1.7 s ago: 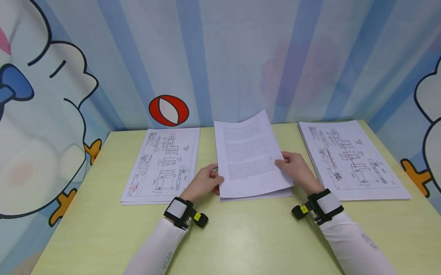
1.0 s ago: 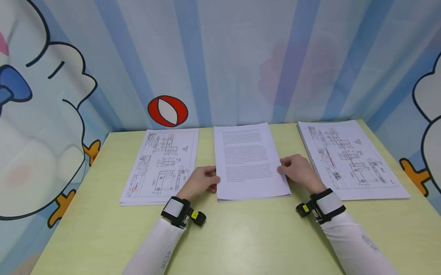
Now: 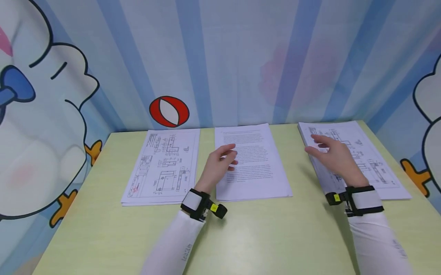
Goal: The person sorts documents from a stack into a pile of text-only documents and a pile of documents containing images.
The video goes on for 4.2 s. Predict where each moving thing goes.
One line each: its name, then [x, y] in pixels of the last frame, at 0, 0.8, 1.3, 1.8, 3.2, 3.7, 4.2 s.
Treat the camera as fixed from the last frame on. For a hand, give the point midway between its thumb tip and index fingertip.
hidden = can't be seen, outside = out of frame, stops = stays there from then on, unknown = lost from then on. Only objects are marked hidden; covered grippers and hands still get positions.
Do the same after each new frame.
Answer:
technical drawing sheet with red lines: [354, 157] [354, 157] [354, 157] [344, 158] [300, 146] [273, 137] [240, 137]
left hand: [236, 149] [286, 163] [311, 176] [316, 175] [278, 158] [249, 152] [215, 155]
right hand: [302, 142] [343, 153] [349, 156] [344, 158] [301, 152] [291, 141] [261, 148]

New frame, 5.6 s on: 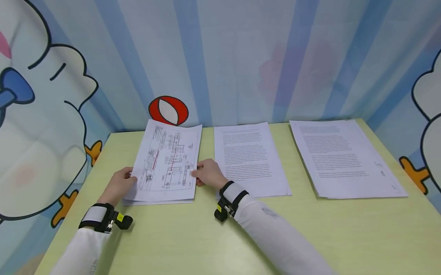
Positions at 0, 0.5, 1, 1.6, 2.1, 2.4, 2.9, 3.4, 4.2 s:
printed text sheet: [340, 157] [340, 157] [340, 157] [340, 157] [340, 157] [340, 157] [340, 157] [339, 157] [318, 150]
left hand: [142, 169] [138, 174] [143, 161] [195, 146] [227, 144] [249, 147] [284, 163] [300, 170] [291, 166]
right hand: [194, 171] [192, 171] [200, 163] [241, 143] [277, 138] [297, 141] [334, 147] [341, 151] [322, 147]

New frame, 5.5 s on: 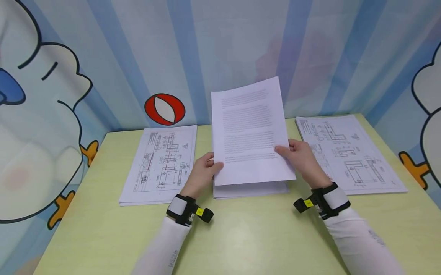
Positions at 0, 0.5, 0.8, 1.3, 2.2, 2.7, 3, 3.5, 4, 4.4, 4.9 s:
printed text sheet: [251, 134] [244, 151] [246, 155] stops
technical drawing sheet with red stamp: [348, 153] [348, 153] [348, 153] [348, 153] [348, 153] [348, 153] [348, 153] [346, 154] [341, 154] [331, 152] [311, 142]
left hand: [222, 157] [216, 166] [217, 168] [217, 171] [229, 151] [265, 153] [283, 158] [304, 168] [309, 168] [310, 165] [285, 159]
right hand: [272, 146] [268, 153] [270, 154] [272, 159] [296, 136] [326, 138] [339, 143] [347, 148] [340, 149] [329, 148] [318, 141]

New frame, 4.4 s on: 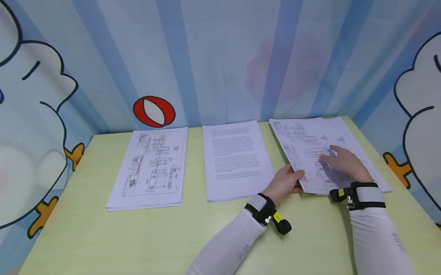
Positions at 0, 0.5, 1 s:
technical drawing sheet with red stamp: [318, 154] [298, 145] [270, 124]
left hand: [299, 167] [275, 160] [243, 148]
right hand: [318, 150] [307, 143] [284, 138]

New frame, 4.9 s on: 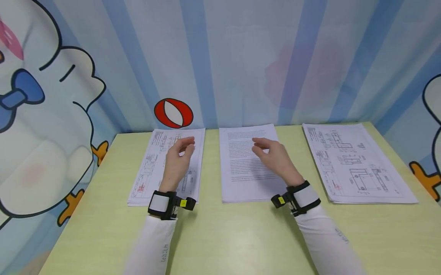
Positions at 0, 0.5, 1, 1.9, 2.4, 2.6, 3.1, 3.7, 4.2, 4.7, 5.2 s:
technical drawing sheet with red stamp: [356, 161] [356, 161] [356, 161] [356, 161] [347, 159] [339, 159] [324, 148] [293, 129] [264, 126] [224, 126] [191, 132]
left hand: [195, 141] [230, 140] [263, 149] [311, 175] [318, 177] [316, 176] [297, 170] [261, 156] [235, 149] [200, 149] [168, 152]
right hand: [250, 143] [294, 137] [322, 144] [354, 157] [344, 158] [337, 159] [329, 148] [307, 141] [280, 140] [244, 146] [218, 150]

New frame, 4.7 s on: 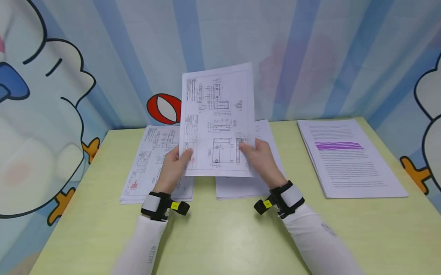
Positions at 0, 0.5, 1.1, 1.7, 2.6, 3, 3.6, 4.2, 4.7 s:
technical drawing sheet with red stamp: [218, 122] [185, 128] [172, 157] stops
left hand: [194, 146] [162, 149] [147, 162] [143, 164] [176, 141] [209, 135] [264, 145] [302, 158] [326, 168]
right hand: [238, 142] [212, 147] [202, 159] [199, 167] [218, 153] [256, 136] [313, 131] [361, 140] [372, 147]

